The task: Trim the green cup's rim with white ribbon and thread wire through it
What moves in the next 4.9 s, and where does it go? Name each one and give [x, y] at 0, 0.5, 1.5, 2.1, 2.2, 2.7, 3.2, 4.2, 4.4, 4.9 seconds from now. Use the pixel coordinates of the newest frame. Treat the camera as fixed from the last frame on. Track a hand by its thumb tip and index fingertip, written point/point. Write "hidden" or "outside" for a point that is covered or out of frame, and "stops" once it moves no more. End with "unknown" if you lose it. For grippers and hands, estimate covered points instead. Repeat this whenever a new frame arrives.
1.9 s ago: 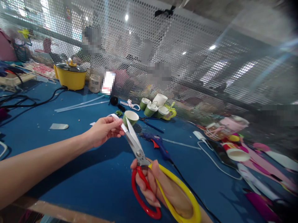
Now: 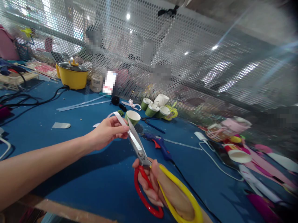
red and yellow handled scissors: [144, 160] [144, 160] [144, 158] [144, 157] [143, 157] [146, 162] [147, 164] stops
white ribbon strip: [121, 120] [121, 120] [121, 120] [119, 122] [119, 122] [124, 122] stops
left hand: [133, 127]/[128, 125] [129, 127]/[126, 127] [128, 125]/[124, 127] [127, 126]/[122, 128] [127, 127]/[122, 129] [131, 128]/[127, 129] [132, 128]/[129, 129] [131, 129]/[129, 129] [131, 129]/[129, 129] [131, 128]/[129, 123]
right hand: [150, 158]/[135, 165] [151, 157]/[134, 165] [159, 149]/[136, 166] [157, 147]/[134, 165] [156, 148]/[133, 165] [161, 159]/[136, 168] [159, 162]/[138, 168] [155, 164]/[138, 168] [153, 162]/[138, 169] [150, 162]/[136, 168]

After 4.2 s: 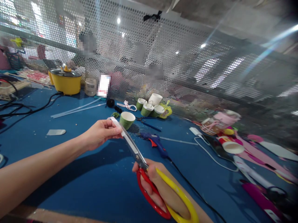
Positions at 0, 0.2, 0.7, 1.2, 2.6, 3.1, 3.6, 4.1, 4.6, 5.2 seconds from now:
left hand: [124, 130]/[122, 131] [124, 130]/[122, 130] [123, 129]/[122, 125] [121, 124]/[120, 123] [123, 128]/[121, 129] [123, 131]/[121, 133] [123, 129]/[122, 131] [123, 130]/[122, 131] [124, 133]/[122, 134] [124, 134]/[126, 127]
right hand: [148, 162]/[133, 168] [146, 160]/[133, 169] [143, 161]/[132, 168] [144, 161]/[133, 168] [160, 177]/[132, 168] [150, 171]/[133, 172] [148, 168]/[134, 171] [146, 166]/[135, 171] [147, 173]/[133, 169] [144, 165]/[135, 171]

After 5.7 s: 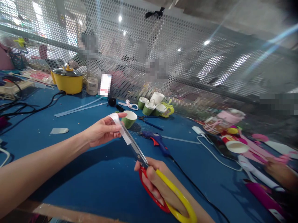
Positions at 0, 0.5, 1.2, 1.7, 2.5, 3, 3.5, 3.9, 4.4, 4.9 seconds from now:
left hand: [122, 126]/[127, 115] [122, 123]/[121, 125] [123, 128]/[121, 130] [123, 124]/[122, 126] [124, 126]/[123, 128] [124, 125]/[123, 128] [124, 126]/[124, 130] [124, 127]/[124, 131] stops
right hand: [146, 163]/[137, 169] [150, 163]/[136, 168] [163, 175]/[134, 169] [159, 174]/[134, 168] [153, 168]/[135, 169] [153, 166]/[135, 168] [150, 164]/[136, 169] [151, 166]/[136, 169] [149, 167]/[136, 170] [147, 166]/[137, 169]

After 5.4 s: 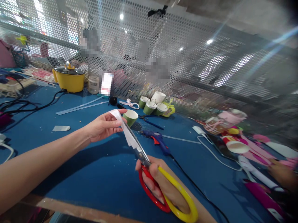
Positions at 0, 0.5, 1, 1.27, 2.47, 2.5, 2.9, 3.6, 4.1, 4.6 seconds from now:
red and yellow handled scissors: [145, 161] [144, 160] [151, 168] [148, 167] [146, 163] [146, 163] [146, 164] [146, 166] [147, 163] [146, 161]
left hand: [122, 122]/[127, 111] [124, 119]/[122, 118] [126, 125]/[125, 122] [126, 125]/[126, 123] [127, 128]/[126, 128] [127, 128]/[126, 128] [127, 127]/[129, 124] [127, 125]/[125, 126] stops
right hand: [150, 160]/[137, 167] [160, 172]/[136, 165] [175, 175]/[142, 176] [166, 173]/[138, 173] [149, 162]/[140, 172] [149, 162]/[140, 172] [150, 164]/[140, 173] [166, 180]/[137, 170] [150, 168]/[136, 166] [149, 161]/[137, 166]

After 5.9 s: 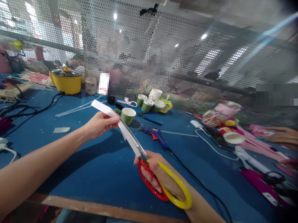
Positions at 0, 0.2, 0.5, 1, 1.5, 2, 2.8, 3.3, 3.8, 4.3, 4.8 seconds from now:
red and yellow handled scissors: [144, 157] [143, 157] [142, 156] [141, 154] [142, 156] [142, 156] [141, 155] [140, 151] [140, 152] stops
left hand: [122, 119]/[119, 119] [120, 117]/[118, 120] [120, 118]/[118, 119] [121, 121]/[120, 121] [121, 123]/[119, 123] [120, 117]/[119, 117] [120, 118]/[118, 119] [119, 117]/[118, 118] [120, 120]/[119, 121] [119, 118]/[121, 112] [118, 116]/[116, 117]
right hand: [149, 156]/[135, 162] [151, 159]/[135, 160] [156, 164]/[134, 161] [153, 156]/[132, 160] [146, 154]/[134, 162] [146, 154]/[135, 163] [152, 160]/[132, 158] [150, 155]/[132, 157] [142, 150]/[135, 158] [144, 152]/[136, 161] [147, 157]/[135, 161]

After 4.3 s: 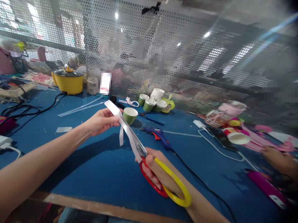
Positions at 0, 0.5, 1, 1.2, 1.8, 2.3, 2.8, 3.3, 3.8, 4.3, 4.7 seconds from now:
red and yellow handled scissors: [143, 154] [143, 154] [142, 151] [141, 151] [141, 151] [142, 153] [142, 153] [142, 152] [141, 149] [141, 148] [142, 150]
left hand: [121, 118]/[123, 112] [120, 117]/[118, 117] [121, 118]/[120, 118] [122, 118]/[120, 118] [123, 120]/[121, 121] [120, 119]/[121, 113] [121, 116]/[118, 117] [120, 117]/[119, 117] [119, 118]/[117, 118] [119, 120]/[118, 120] [122, 123]/[118, 122]
right hand: [146, 152]/[138, 162] [150, 157]/[138, 162] [159, 159]/[133, 156] [152, 149]/[133, 157] [146, 149]/[135, 160] [144, 151]/[136, 161] [151, 154]/[135, 159] [149, 161]/[134, 158] [142, 154]/[133, 156] [146, 146]/[136, 157] [148, 154]/[136, 157]

